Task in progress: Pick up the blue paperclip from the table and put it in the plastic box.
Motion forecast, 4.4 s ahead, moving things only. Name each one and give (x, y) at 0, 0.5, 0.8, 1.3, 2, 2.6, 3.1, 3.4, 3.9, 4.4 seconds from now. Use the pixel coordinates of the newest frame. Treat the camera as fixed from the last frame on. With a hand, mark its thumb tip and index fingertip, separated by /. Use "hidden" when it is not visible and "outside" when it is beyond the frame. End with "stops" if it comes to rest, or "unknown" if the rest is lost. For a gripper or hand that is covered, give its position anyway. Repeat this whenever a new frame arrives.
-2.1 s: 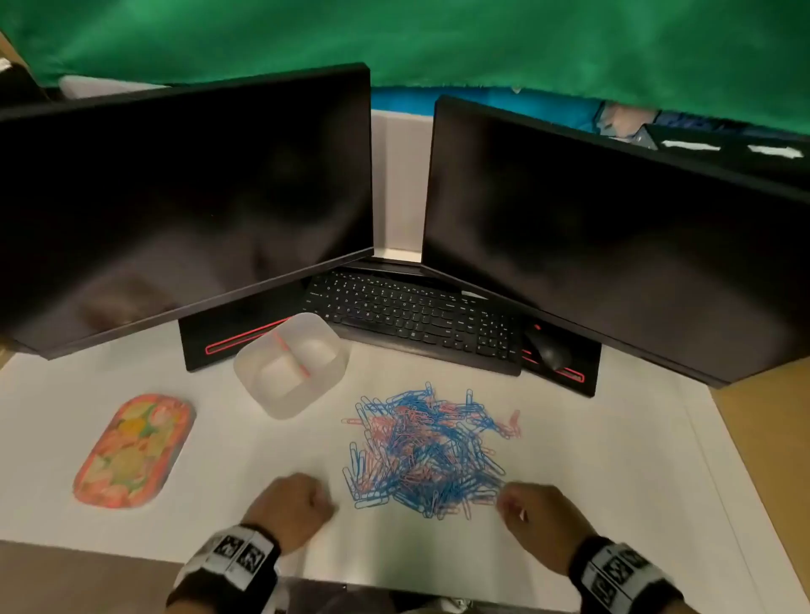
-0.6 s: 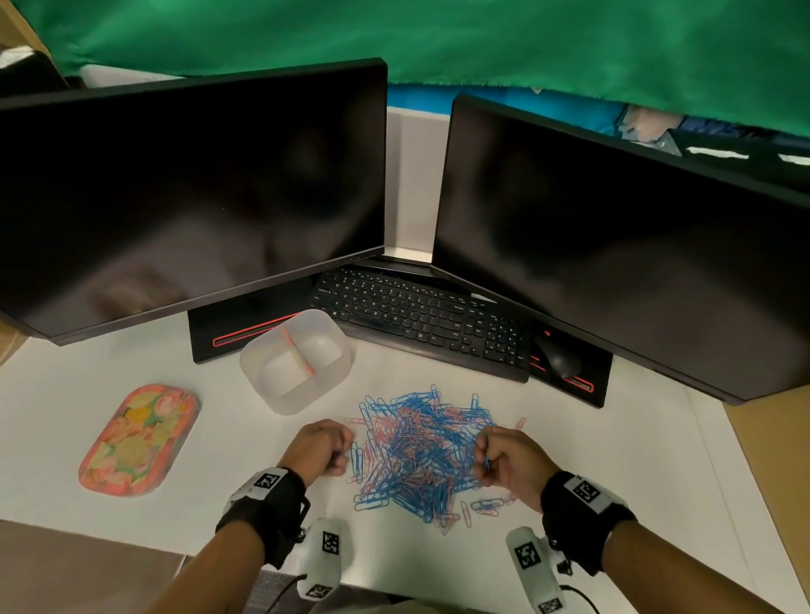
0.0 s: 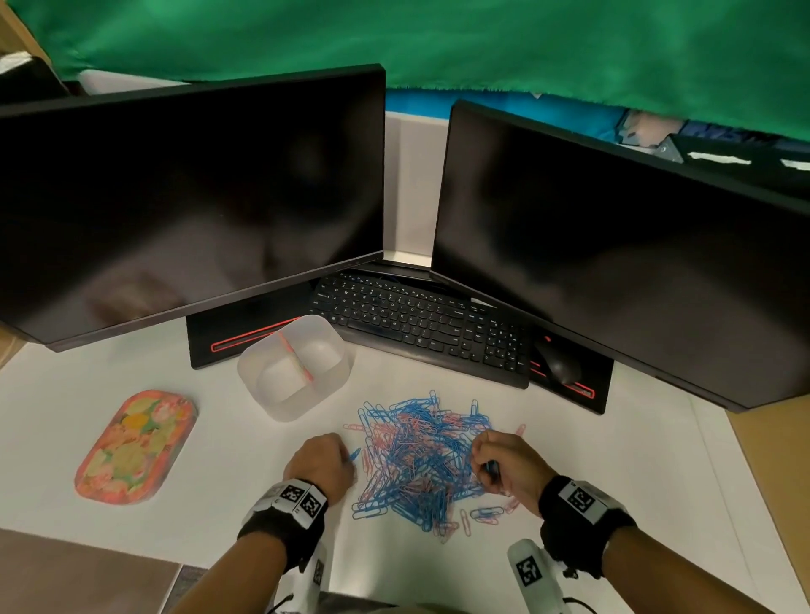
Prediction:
small bunch of blue paperclips: (353, 454) (329, 412) (278, 385) stops
small bunch of blue paperclips: (491, 468) (429, 438) (330, 379) hidden hidden hidden hidden hidden hidden hidden
left hand: (349, 462)/(346, 458) (319, 426)/(335, 417) (268, 385)/(283, 377) (262, 353)/(274, 346) (377, 502)/(374, 501) (365, 484)/(373, 486) (345, 465)/(357, 468) (361, 497)/(365, 497) (360, 494)/(360, 496) (335, 466)/(348, 464)
right hand: (479, 462)/(478, 460) (418, 426)/(402, 426) (322, 369)/(307, 368) (301, 349)/(290, 343) (442, 500)/(442, 508) (424, 528)/(426, 517) (407, 501)/(398, 501) (407, 504)/(390, 505) (401, 501)/(377, 490) (393, 468)/(394, 478)

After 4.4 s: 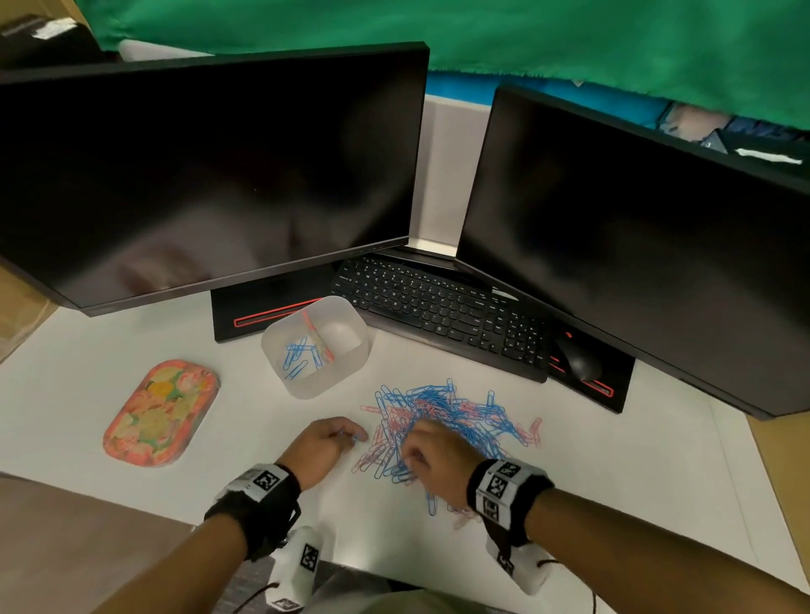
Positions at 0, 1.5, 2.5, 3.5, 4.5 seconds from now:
left hand: (352, 445)/(365, 443) (423, 466)/(419, 471) (290, 317)/(297, 317) (407, 450)/(403, 447) (374, 415)/(391, 410)
right hand: (409, 451)/(409, 460) (469, 453)/(464, 453) (314, 333)/(309, 324) (466, 484)/(444, 476) (467, 454)/(451, 448)

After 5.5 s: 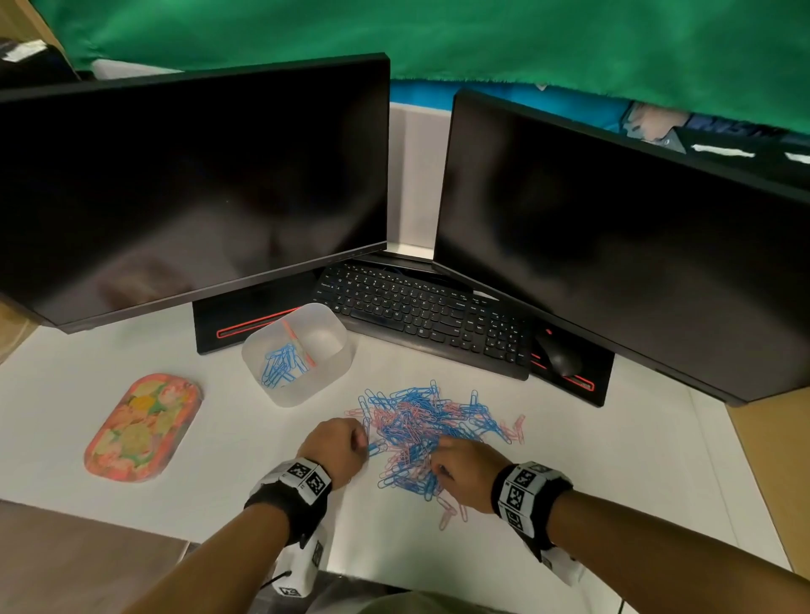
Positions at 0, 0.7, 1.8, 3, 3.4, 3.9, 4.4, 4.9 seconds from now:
small bunch of blue paperclips: hidden (348, 435) (274, 357) hidden hidden hidden hidden hidden
left hand: (357, 446)/(361, 451) (355, 428)/(371, 427) (266, 374)/(281, 361) (280, 350)/(279, 339) (346, 405)/(352, 412) (346, 458)/(356, 458) (350, 457)/(353, 459) (352, 442)/(363, 436)
right hand: (441, 468)/(444, 477) (436, 453)/(432, 457) (295, 349)/(290, 354) (394, 379)/(381, 375) (452, 426)/(433, 429) (420, 492)/(418, 486) (411, 485)/(418, 486) (426, 478)/(413, 479)

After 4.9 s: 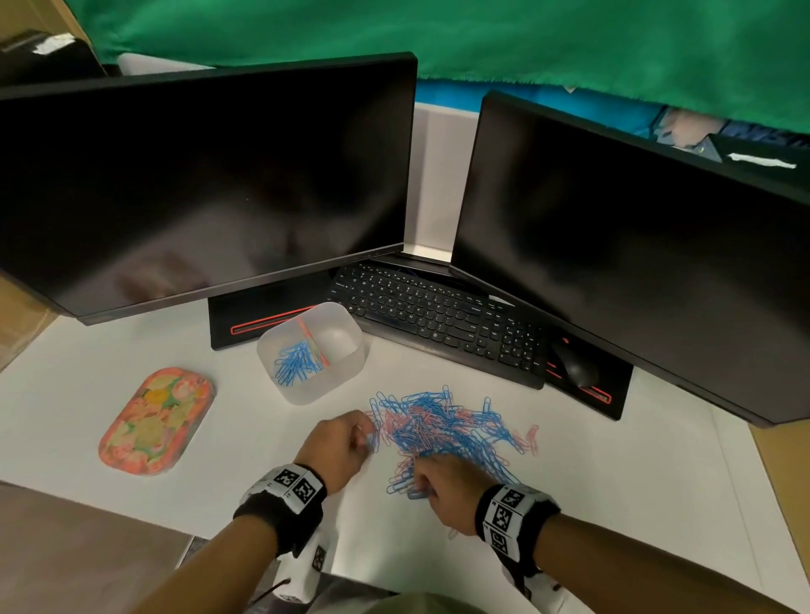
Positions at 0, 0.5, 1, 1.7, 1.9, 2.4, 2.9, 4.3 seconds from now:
left hand: (362, 445)/(373, 440) (357, 436)/(365, 434) (375, 437)/(369, 436) (363, 440)/(368, 435) (370, 445)/(374, 434) (363, 430)/(375, 428) (364, 431)/(379, 425) (290, 334)/(300, 333)
right hand: (436, 486)/(423, 486) (423, 486)/(413, 485) (426, 476)/(410, 465) (429, 499)/(423, 493) (426, 498)/(418, 494) (433, 484)/(423, 492) (430, 497)/(414, 493) (320, 345)/(313, 343)

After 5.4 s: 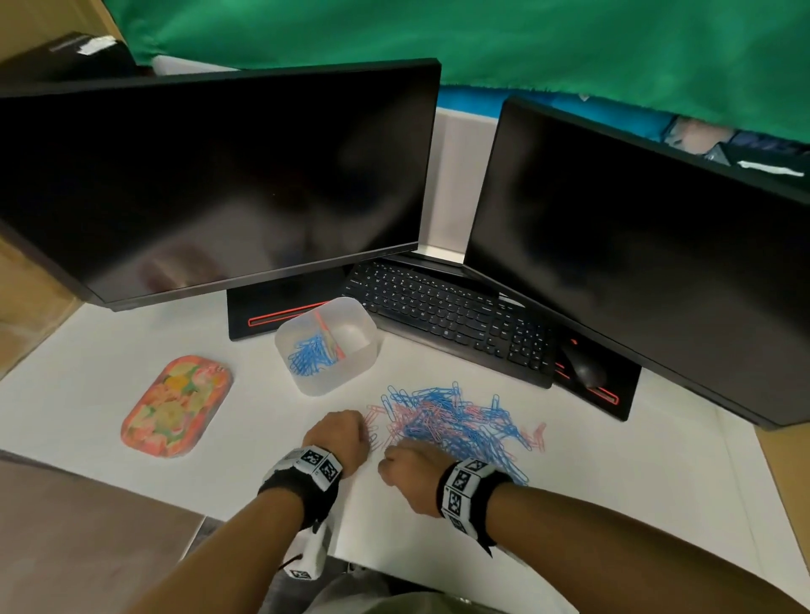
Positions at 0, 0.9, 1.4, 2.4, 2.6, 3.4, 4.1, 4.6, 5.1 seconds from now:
small bunch of blue paperclips: hidden hidden hidden (389, 399) (387, 399) (299, 345) hidden hidden hidden
small bunch of blue paperclips: hidden hidden hidden (517, 433) (531, 436) (335, 341) hidden hidden hidden
left hand: (365, 434)/(362, 438) (363, 403)/(374, 395) (392, 404)/(382, 394) (382, 390)/(395, 392) (391, 387)/(400, 389) (298, 320)/(301, 326) (364, 367)/(378, 363) (437, 475)/(461, 433) (416, 461)/(428, 444)
right hand: (413, 477)/(397, 473) (462, 412)/(449, 395) (541, 438)/(534, 428) (533, 431)/(520, 434) (532, 426)/(521, 432) (332, 340)/(323, 335) (441, 365)/(427, 356) (468, 495)/(457, 442) (508, 461)/(502, 430)

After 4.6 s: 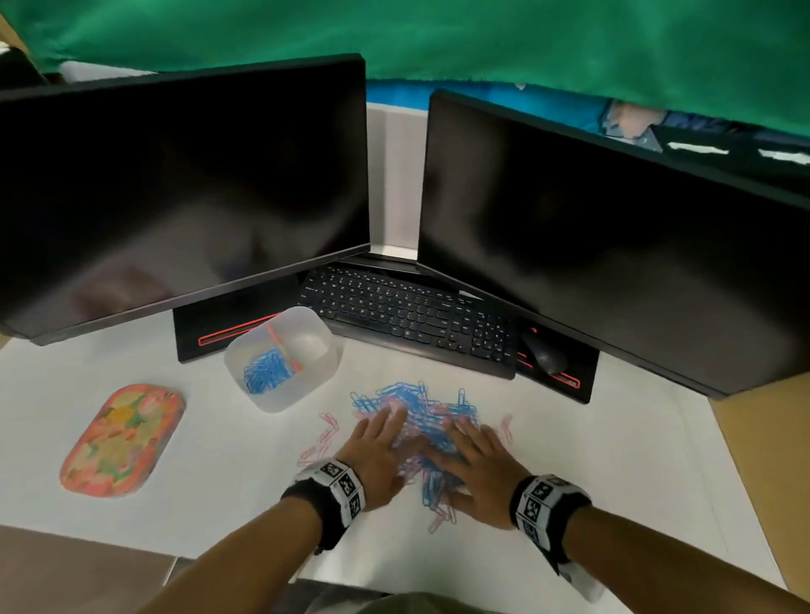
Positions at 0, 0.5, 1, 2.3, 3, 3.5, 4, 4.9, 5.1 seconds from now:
small bunch of blue paperclips: hidden hidden hidden (391, 415) (371, 413) (355, 412) (256, 365) hidden hidden
small bunch of blue paperclips: hidden hidden hidden hidden hidden (422, 412) (297, 353) hidden hidden
left hand: (406, 480)/(427, 434) (383, 469)/(395, 449) (412, 442)/(410, 444) (393, 396)/(403, 409) (402, 431)/(408, 434) (355, 405)/(366, 400) (231, 328)/(244, 337) (347, 422)/(357, 425) (362, 434)/(367, 430)
right hand: (437, 497)/(424, 444) (475, 458)/(468, 426) (437, 460)/(438, 455) (446, 460)/(441, 454) (452, 431)/(444, 436) (408, 401)/(399, 406) (284, 341)/(278, 344) (401, 409)/(392, 422) (398, 451)/(379, 443)

